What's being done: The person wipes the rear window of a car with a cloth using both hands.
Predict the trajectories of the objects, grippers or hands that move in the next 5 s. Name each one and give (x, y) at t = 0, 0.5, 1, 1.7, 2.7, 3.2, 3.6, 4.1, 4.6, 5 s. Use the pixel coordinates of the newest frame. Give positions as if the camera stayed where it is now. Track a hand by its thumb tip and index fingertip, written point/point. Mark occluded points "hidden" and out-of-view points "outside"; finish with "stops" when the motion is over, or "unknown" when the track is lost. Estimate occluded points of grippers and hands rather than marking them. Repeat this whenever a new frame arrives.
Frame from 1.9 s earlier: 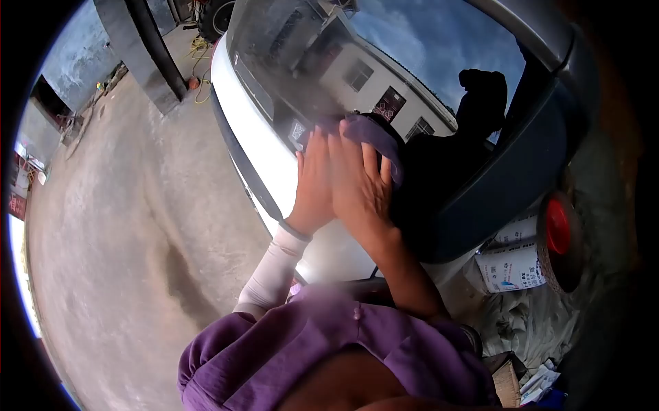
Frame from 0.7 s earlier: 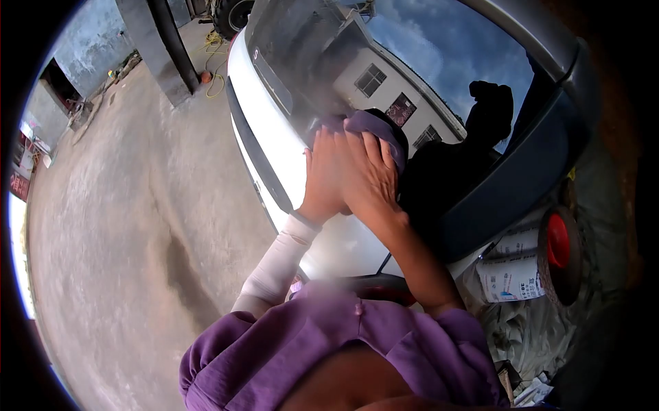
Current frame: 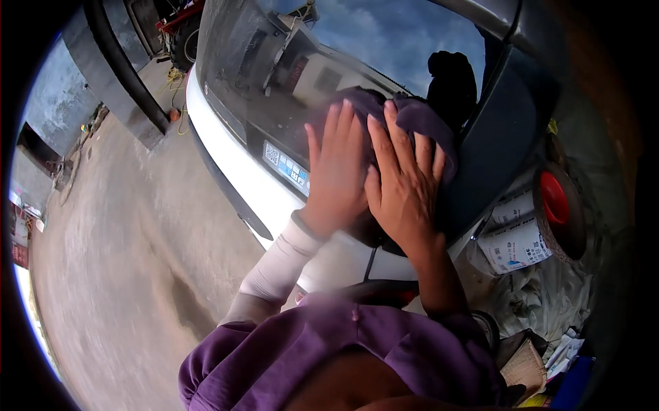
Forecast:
purple cloth: (385, 144) (381, 130) (378, 136) (379, 134) (378, 133) (382, 118) (385, 52) (314, 70) (300, 144) (393, 67)
left hand: (371, 166)/(360, 113) (288, 303)/(299, 338) outside outside outside (387, 143)/(366, 89) (388, 41)/(372, 0) (300, 55)/(295, 28) (275, 143)/(268, 118) (370, 57)/(349, 15)
right hand: (377, 169)/(377, 119) (379, 144)/(376, 93) (374, 150)/(371, 99) (374, 150)/(372, 98) (373, 151)/(371, 98) (382, 139)/(379, 96) (381, 64)/(382, 16) (312, 75)/(306, 37) (285, 144)/(287, 132) (382, 65)/(382, 28)

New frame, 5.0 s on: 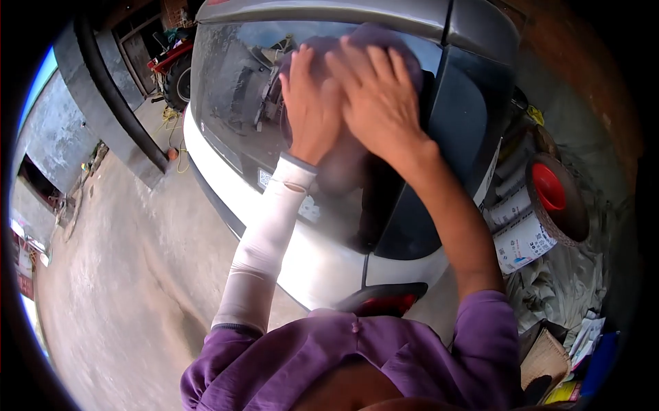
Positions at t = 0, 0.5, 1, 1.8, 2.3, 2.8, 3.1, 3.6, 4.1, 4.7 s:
purple cloth: (352, 87) (362, 180) (358, 185) (372, 123) (365, 127) (322, 82) (280, 125) (273, 175) (342, 75) (352, 206)
left hand: (333, 83)/(312, 50) (357, 186)/(346, 151) (360, 199)/(349, 163) (372, 126)/(363, 89) (365, 133)/(355, 95) (322, 65)/(312, 40) (262, 125)/(257, 104) (279, 173)/(254, 162) (323, 70)/(318, 44) (354, 211)/(335, 185)
right hand: (341, 87)/(337, 56) (363, 191)/(366, 160) (358, 202)/(356, 174) (373, 132)/(371, 99) (368, 136)/(366, 105) (322, 71)/(316, 43) (269, 126)/(265, 105) (262, 177)/(264, 169) (337, 69)/(330, 36) (353, 212)/(347, 185)

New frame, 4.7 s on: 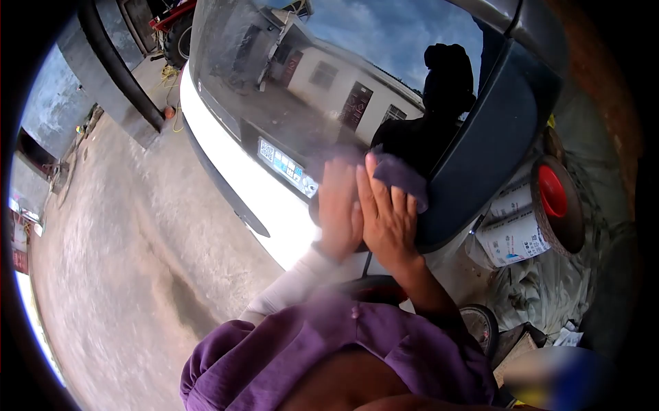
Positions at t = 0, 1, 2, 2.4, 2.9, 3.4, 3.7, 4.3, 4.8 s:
purple cloth: (366, 193) (348, 24) (330, 109) (386, 160) (308, 131) (304, 143) (359, 190) (369, 111) (273, 120)
left hand: (365, 198)/(348, 167) (339, 9)/outside (329, 135)/(294, 96) (391, 194)/(366, 150) (308, 146)/(282, 116) (316, 151)/(289, 125) (357, 205)/(345, 174) (360, 118)/(352, 75) (281, 136)/(257, 114)
right hand: (366, 201)/(363, 169) (339, 7)/outside (326, 99)/(310, 67) (385, 168)/(374, 129) (286, 141)/(282, 106) (283, 156)/(274, 122) (348, 206)/(343, 170) (356, 117)/(366, 72) (246, 135)/(248, 118)

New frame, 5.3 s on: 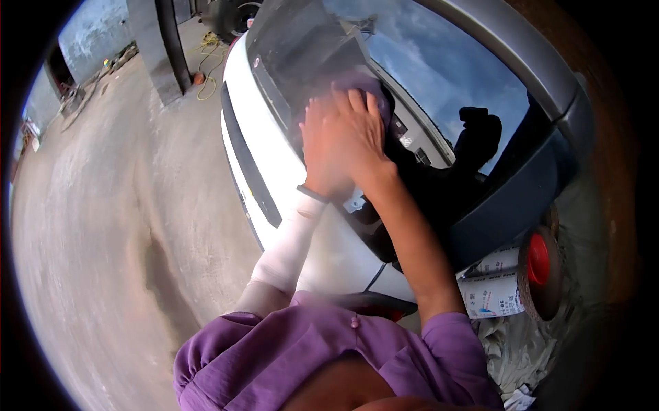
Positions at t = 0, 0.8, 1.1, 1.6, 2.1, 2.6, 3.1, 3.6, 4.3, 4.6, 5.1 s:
purple cloth: (348, 119) (396, 219) (442, 187) (486, 106) (403, 70) (343, 122) (469, 95) (437, 194) (404, 220) (468, 145) (442, 71)
left hand: (358, 131)/(335, 98) (390, 228)/(382, 200) (436, 194)/(438, 152) (489, 118)/(497, 70) (401, 68)/(395, 30) (342, 126)/(325, 92) (471, 93)/(468, 47) (435, 197)/(432, 159) (407, 232)/(406, 198) (481, 164)/(497, 125) (434, 64)/(435, 29)
right hand: (320, 124)/(328, 107) (385, 235)/(399, 205) (428, 198)/(452, 159) (479, 107)/(508, 81) (388, 66)/(409, 35) (321, 132)/(336, 108) (464, 99)/(485, 70) (431, 210)/(447, 181) (399, 237)/(412, 206) (455, 164)/(497, 131) (423, 71)/(448, 35)

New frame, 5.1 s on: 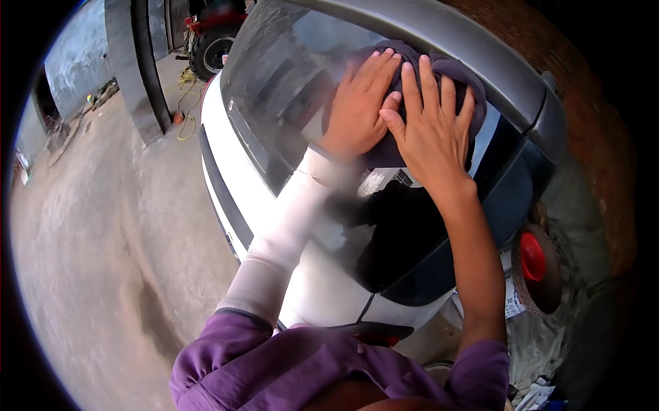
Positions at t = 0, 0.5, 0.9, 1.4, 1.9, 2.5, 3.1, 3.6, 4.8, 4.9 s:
purple cloth: (407, 103) (312, 156) (319, 153) (435, 153) (373, 254) (369, 198) (335, 197) (400, 229) (345, 137) (339, 155)
left hand: (399, 96)/(397, 60) (317, 172)/(291, 138) unknown
right hand: (388, 107)/(410, 66) (289, 172)/(291, 139) (298, 166)/(301, 135) (418, 158)/(440, 117) (357, 271)/(370, 241) (351, 215)/(357, 176) (311, 209)/(316, 171) (390, 248)/(400, 212) (333, 146)/(337, 110) (326, 162)/(331, 129)

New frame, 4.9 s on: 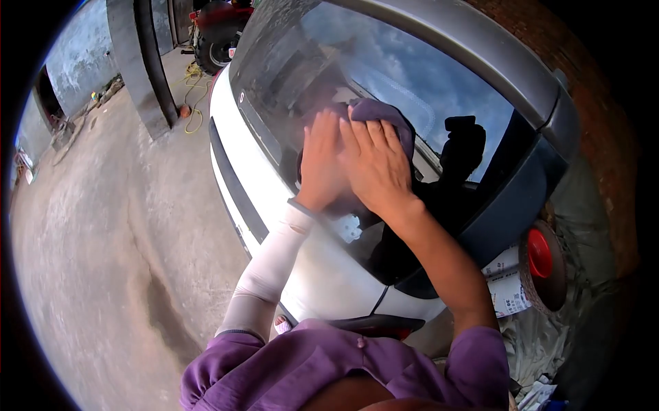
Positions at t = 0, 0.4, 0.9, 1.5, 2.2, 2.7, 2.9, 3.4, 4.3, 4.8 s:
purple cloth: (356, 147) (421, 120) (442, 201) (414, 227) (412, 201) (425, 144) (416, 107) (338, 154) (448, 111) (419, 216)
left hand: (350, 148)/(335, 113) (409, 111)/(402, 68) (435, 203)/(436, 162) (415, 237)/(409, 203) (411, 205)/(402, 173) (431, 152)/(426, 112) (422, 108)/(414, 70) (334, 151)/(314, 129) (446, 105)/(441, 63) (419, 221)/(416, 187)
right hand: (343, 154)/(348, 121) (404, 118)/(423, 84) (427, 215)/(448, 177) (400, 254)/(417, 215) (387, 227)/(411, 185) (406, 169)/(431, 127) (396, 123)/(418, 81) (316, 161)/(319, 136) (441, 120)/(452, 84) (406, 246)/(418, 213)

